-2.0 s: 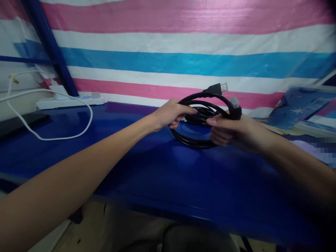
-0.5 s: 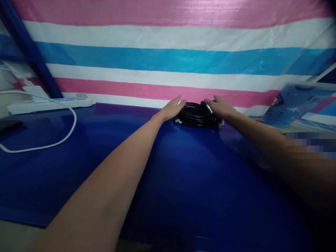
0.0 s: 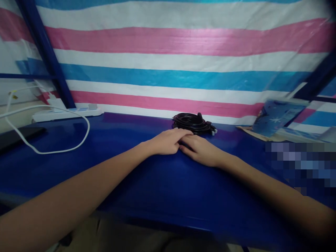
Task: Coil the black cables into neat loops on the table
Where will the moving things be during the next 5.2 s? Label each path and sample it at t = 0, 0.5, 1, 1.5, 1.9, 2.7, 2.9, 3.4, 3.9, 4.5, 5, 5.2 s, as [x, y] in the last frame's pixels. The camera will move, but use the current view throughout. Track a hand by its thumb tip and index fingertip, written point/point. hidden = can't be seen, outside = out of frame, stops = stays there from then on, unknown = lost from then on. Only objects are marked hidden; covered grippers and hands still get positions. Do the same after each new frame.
left hand: [181, 142]/[194, 132] [178, 143]/[195, 137] [183, 147]/[190, 136] [183, 150]/[191, 137] [183, 150]/[191, 138] [185, 151]/[193, 137] [185, 151]/[192, 138] [185, 151]/[192, 138] [185, 151]/[192, 139] [184, 150]/[192, 141] stops
right hand: [181, 146]/[177, 146] [181, 145]/[173, 149] [178, 146]/[172, 145] [177, 148]/[171, 145] [178, 148]/[170, 141] [179, 148]/[170, 142] [179, 148]/[170, 143] [179, 148]/[170, 141] [179, 148]/[171, 143] [180, 148]/[176, 149] [180, 148]/[176, 148] [178, 149]/[175, 147]

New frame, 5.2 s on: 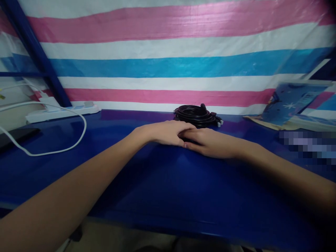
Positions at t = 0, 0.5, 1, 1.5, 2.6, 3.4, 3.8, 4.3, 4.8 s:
black HDMI cable: [192, 112] [192, 112] [191, 111] [209, 82] [185, 114] [189, 112] [183, 108] [190, 115] [191, 128]
left hand: [186, 146]/[197, 134] [183, 138]/[191, 132] [161, 127]/[164, 127] [163, 114]/[163, 115] [166, 90]/[165, 98] [164, 93]/[167, 99] [160, 85]/[165, 91] [172, 95]/[177, 100] [191, 91]/[195, 108]
right hand: [182, 144]/[177, 143] [187, 134]/[183, 137] [185, 114]/[191, 118] [218, 75]/[203, 87] [212, 93]/[211, 110] [216, 92]/[200, 110] [201, 104]/[196, 111] [206, 109]/[202, 109] [198, 108]/[187, 101]

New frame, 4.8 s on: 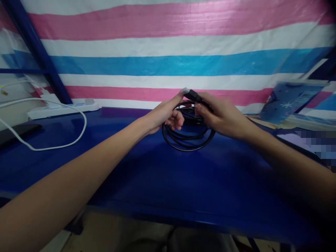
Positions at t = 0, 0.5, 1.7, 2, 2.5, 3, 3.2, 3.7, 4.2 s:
black HDMI cable: [188, 125] [201, 135] [190, 84] [202, 90] [195, 100] [198, 108] [197, 106] [191, 110] [207, 97]
left hand: [188, 88]/[193, 106] [197, 127]/[211, 111] [167, 75]/[174, 74] [183, 88]/[185, 90] [180, 110]/[177, 98] [203, 91]/[195, 99] [205, 90]/[179, 101] [201, 89]/[179, 100] [194, 81]/[181, 101]
right hand: [196, 106]/[185, 99] [190, 122]/[183, 98] [191, 116]/[185, 95] [184, 102]/[178, 96] [198, 85]/[204, 104] unknown

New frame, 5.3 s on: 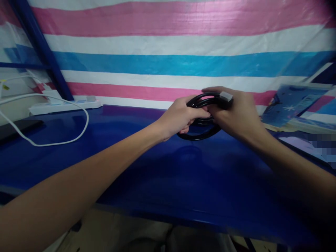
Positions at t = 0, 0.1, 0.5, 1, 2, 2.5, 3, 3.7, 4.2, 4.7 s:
black HDMI cable: [201, 116] [201, 114] [204, 114] [198, 108] [199, 117] [218, 84] [206, 83] [159, 99] [135, 112] [134, 112]
left hand: [212, 113]/[206, 110] [209, 112]/[205, 107] [204, 111]/[204, 108] [192, 102]/[192, 100] [202, 79]/[192, 108] [211, 138]/[215, 122] [203, 83]/[183, 110] [150, 91]/[149, 94] [129, 103]/[116, 97] unknown
right hand: [212, 106]/[205, 95] [209, 104]/[211, 106] [204, 104]/[212, 111] [202, 104]/[206, 105] [198, 104]/[218, 111] [231, 72]/[252, 96] [208, 92]/[210, 97] [181, 113]/[182, 110] [183, 119]/[183, 115] [181, 121]/[181, 119]

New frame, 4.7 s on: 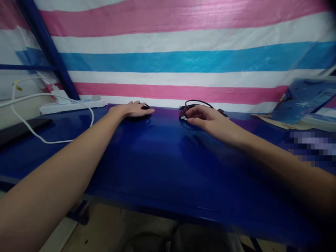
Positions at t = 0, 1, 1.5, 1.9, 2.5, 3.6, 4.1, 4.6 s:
black HDMI cable: [200, 108] [202, 108] [206, 101] [204, 106] [201, 87] [202, 104] [207, 117] [200, 107]
right hand: [186, 119]/[185, 117] [213, 107]/[212, 109] [198, 117]/[192, 112] [192, 133]/[182, 126] [232, 99]/[217, 101] [207, 118]/[208, 108] [211, 109]/[208, 110] [208, 97]/[203, 108]

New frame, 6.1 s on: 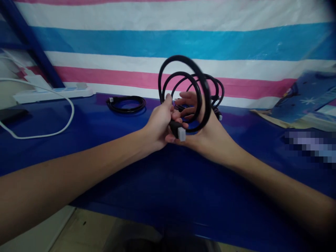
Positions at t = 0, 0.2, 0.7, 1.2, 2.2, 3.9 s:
black HDMI cable: [188, 94] [193, 86] [197, 105] [196, 106] [196, 115] [201, 116]
left hand: [172, 90]/[175, 104] [183, 95]/[186, 107] [183, 102]/[180, 105] [197, 88]/[176, 108] [213, 115]/[190, 120] [218, 124]/[213, 134]
right hand: [166, 138]/[174, 96] [188, 106]/[191, 98] [197, 108]/[202, 99] [192, 110]/[194, 110] unknown

